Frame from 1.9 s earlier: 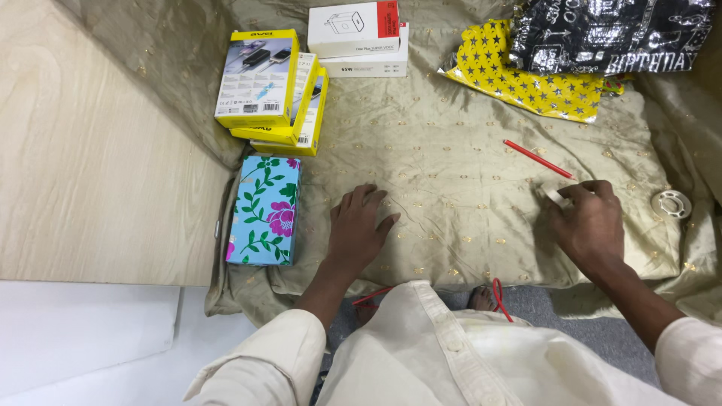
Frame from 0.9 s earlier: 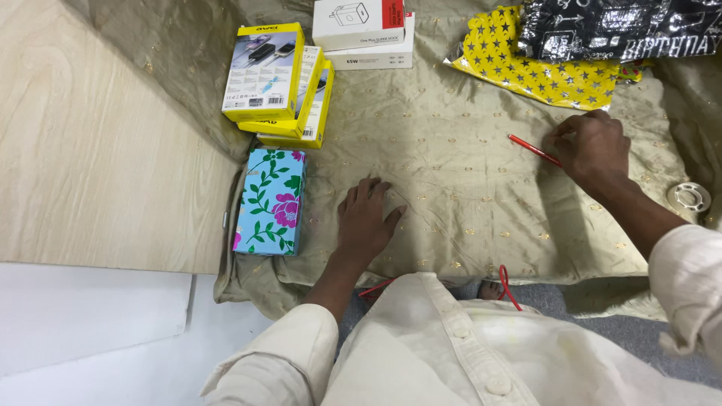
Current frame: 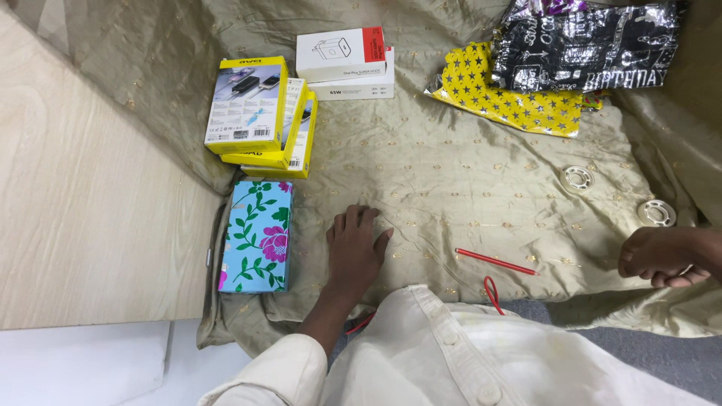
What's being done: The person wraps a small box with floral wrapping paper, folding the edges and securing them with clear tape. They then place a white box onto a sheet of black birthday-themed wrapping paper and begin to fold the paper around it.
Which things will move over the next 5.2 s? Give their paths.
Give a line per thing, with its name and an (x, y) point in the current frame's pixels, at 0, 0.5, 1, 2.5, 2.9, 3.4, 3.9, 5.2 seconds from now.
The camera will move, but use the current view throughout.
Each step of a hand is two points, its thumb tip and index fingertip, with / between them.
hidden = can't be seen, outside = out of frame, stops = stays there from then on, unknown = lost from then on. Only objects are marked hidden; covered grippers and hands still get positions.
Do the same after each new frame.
red pen: (495, 262) (498, 263) (434, 202) (439, 191) (442, 190) stops
left hand: (390, 233)/(377, 212) (486, 264)/(489, 249) (425, 209)/(421, 202) (400, 207)/(395, 196) (405, 209)/(396, 195) (409, 207)/(398, 196) (423, 232)/(403, 195) (402, 208)/(398, 196)
right hand: (631, 274)/(627, 269) (631, 190)/(621, 193) (651, 305)/(638, 295) (476, 189)/(473, 177) (474, 194)/(475, 184) (474, 194)/(477, 186) (475, 193)/(476, 185) (482, 195)/(478, 183)

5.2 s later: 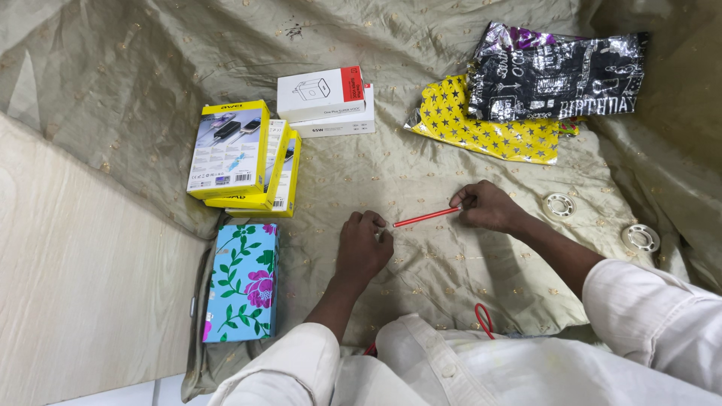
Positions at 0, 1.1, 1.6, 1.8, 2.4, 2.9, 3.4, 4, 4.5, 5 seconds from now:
red pen: (426, 217) (428, 215) (444, 192) (445, 192) (465, 190) (490, 187) (487, 205) stops
left hand: (385, 236)/(381, 224) (392, 230)/(378, 228) (394, 229)/(379, 227) (380, 214)/(373, 216) (332, 183)/(286, 157) (404, 224)/(388, 202) (407, 239)/(386, 206) (410, 242)/(386, 205) (407, 237)/(384, 202) (405, 235)/(384, 201)
right hand: (462, 220)/(457, 209) (454, 219)/(453, 212) (470, 209)/(474, 204) (471, 206)/(476, 200) (479, 215)/(476, 206) (502, 215)/(502, 208) (526, 162)/(523, 165) (526, 116)/(527, 115) (556, 83)/(550, 87) (560, 92)/(550, 90)

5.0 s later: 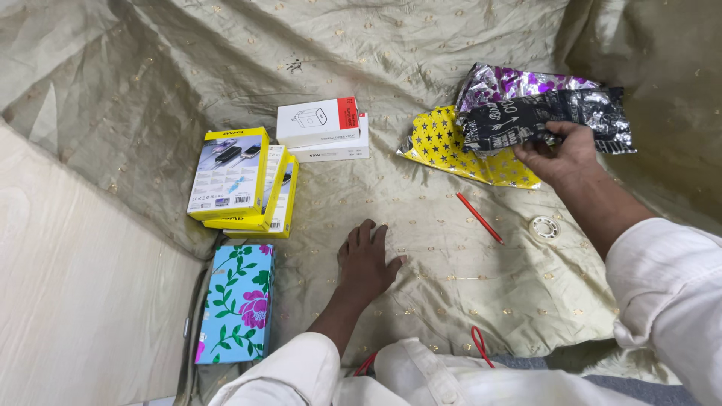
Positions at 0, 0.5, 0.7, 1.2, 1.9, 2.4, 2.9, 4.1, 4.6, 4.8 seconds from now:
black birthday wrapping paper with silver back: (544, 121) (487, 132) (485, 150) (555, 183) (524, 227) (511, 242) (483, 238) (423, 240) (408, 243) (403, 246)
silver wrapping paper with purple hearts: (528, 83) (457, 103) (483, 125) (511, 145) (509, 160) (531, 147) (541, 141) (546, 135) (531, 140) (515, 159)
yellow wrapping paper with stars: (472, 155) (454, 187) (422, 149) (425, 144) (466, 129) (466, 129) (466, 129) (475, 126) (431, 173) (431, 173)
left hand: (403, 260)/(383, 227) (379, 199)/(375, 215) (399, 166)/(386, 172) (489, 170)/(481, 177) (474, 211)/(445, 189) (462, 217)/(452, 200) (404, 212)/(401, 198) (323, 245)/(310, 218) (312, 235)/(287, 200) (306, 243)/(258, 211)
right hand: (549, 126)/(540, 124) (455, 154)/(456, 146) (483, 157)/(479, 141) (540, 191)/(532, 188) (510, 177)/(507, 150) (506, 174)/(520, 155) (513, 170)/(515, 152) (507, 145)/(524, 145) (524, 169)/(535, 168) (511, 205)/(541, 185)

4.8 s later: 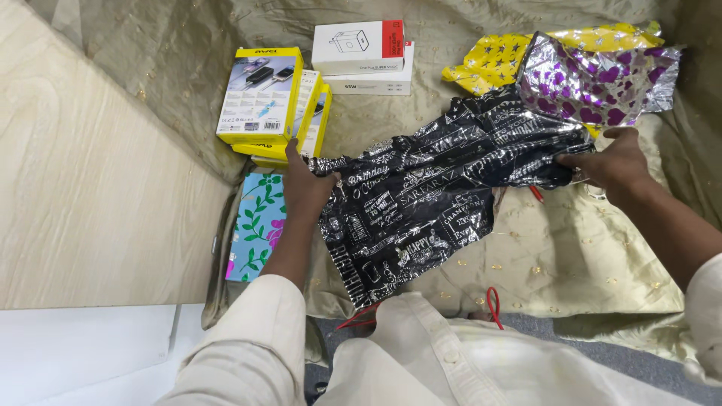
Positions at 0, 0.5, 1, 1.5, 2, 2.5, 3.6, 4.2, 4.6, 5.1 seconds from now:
black birthday wrapping paper with silver back: (440, 183) (457, 172) (437, 162) (417, 176) (421, 178) (407, 173) (429, 197) (444, 206) (441, 201) (428, 209)
left hand: (338, 176)/(292, 139) (325, 155)/(298, 141) (357, 139)/(331, 103) (435, 216)/(421, 169) (442, 234)/(422, 177) (459, 204)/(423, 154) (389, 170)/(384, 179) (401, 187)/(378, 179) (395, 210)/(362, 177) (386, 206)/(358, 175)
right hand: (564, 156)/(604, 136) (602, 134)/(604, 124) (554, 176)/(550, 173) (491, 212)/(498, 168) (507, 203)/(500, 197) (519, 182)/(517, 176) (526, 155)/(487, 182) (499, 186)/(515, 178) (479, 216)/(517, 197) (485, 224)/(487, 224)

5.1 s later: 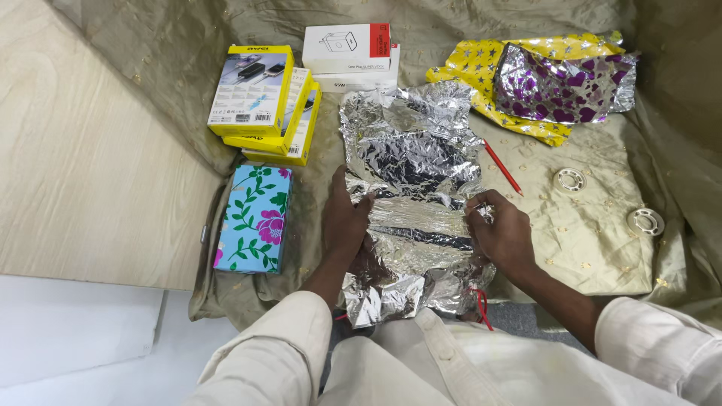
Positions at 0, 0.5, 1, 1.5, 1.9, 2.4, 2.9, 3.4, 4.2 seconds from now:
black birthday wrapping paper with silver back: (413, 197) (413, 193) (409, 190) (422, 196) (422, 197) (434, 207) (435, 209) (426, 200) (429, 201)
left hand: (371, 196)/(343, 165) (373, 238)/(346, 201) (382, 256)/(377, 228) (391, 302)/(375, 219) (381, 299)/(384, 231) (363, 308)/(369, 258) (387, 268)/(393, 221) (409, 274)/(406, 207) (422, 244)/(407, 189)
right hand: (468, 212)/(470, 211) (466, 235)/(490, 196) (465, 258)/(474, 238) (462, 298)/(468, 256) (472, 301)/(475, 258) (498, 314)/(504, 272) (505, 301)/(489, 251) (454, 278)/(461, 218) (453, 252)/(462, 188)

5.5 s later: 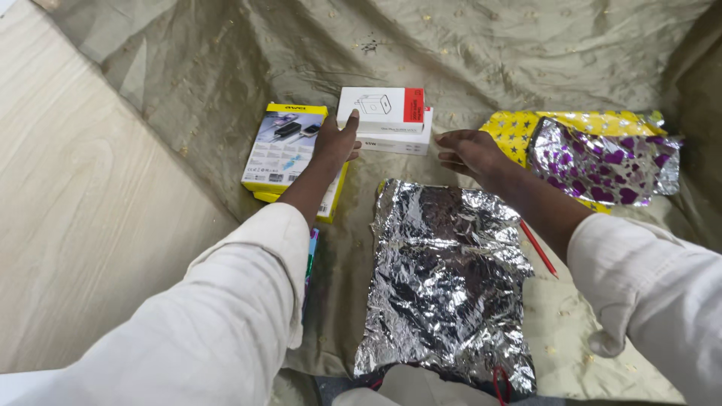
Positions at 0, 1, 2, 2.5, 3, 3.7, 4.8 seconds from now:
white charger box with red end: (381, 109) (415, 106) (468, 226) (471, 230) (462, 209) (441, 218) (440, 219)
left hand: (357, 115)/(341, 119) (382, 121)/(355, 126) (454, 157)/(446, 160) (454, 161)/(449, 166) (413, 185)/(409, 198) (401, 218)/(391, 212) (399, 220)/(387, 220)
right hand: (441, 138)/(438, 141) (464, 105)/(472, 106) (489, 158)/(490, 167) (486, 159)/(482, 172) (506, 199)/(495, 203) (481, 225)/(485, 225) (477, 233)/(485, 225)

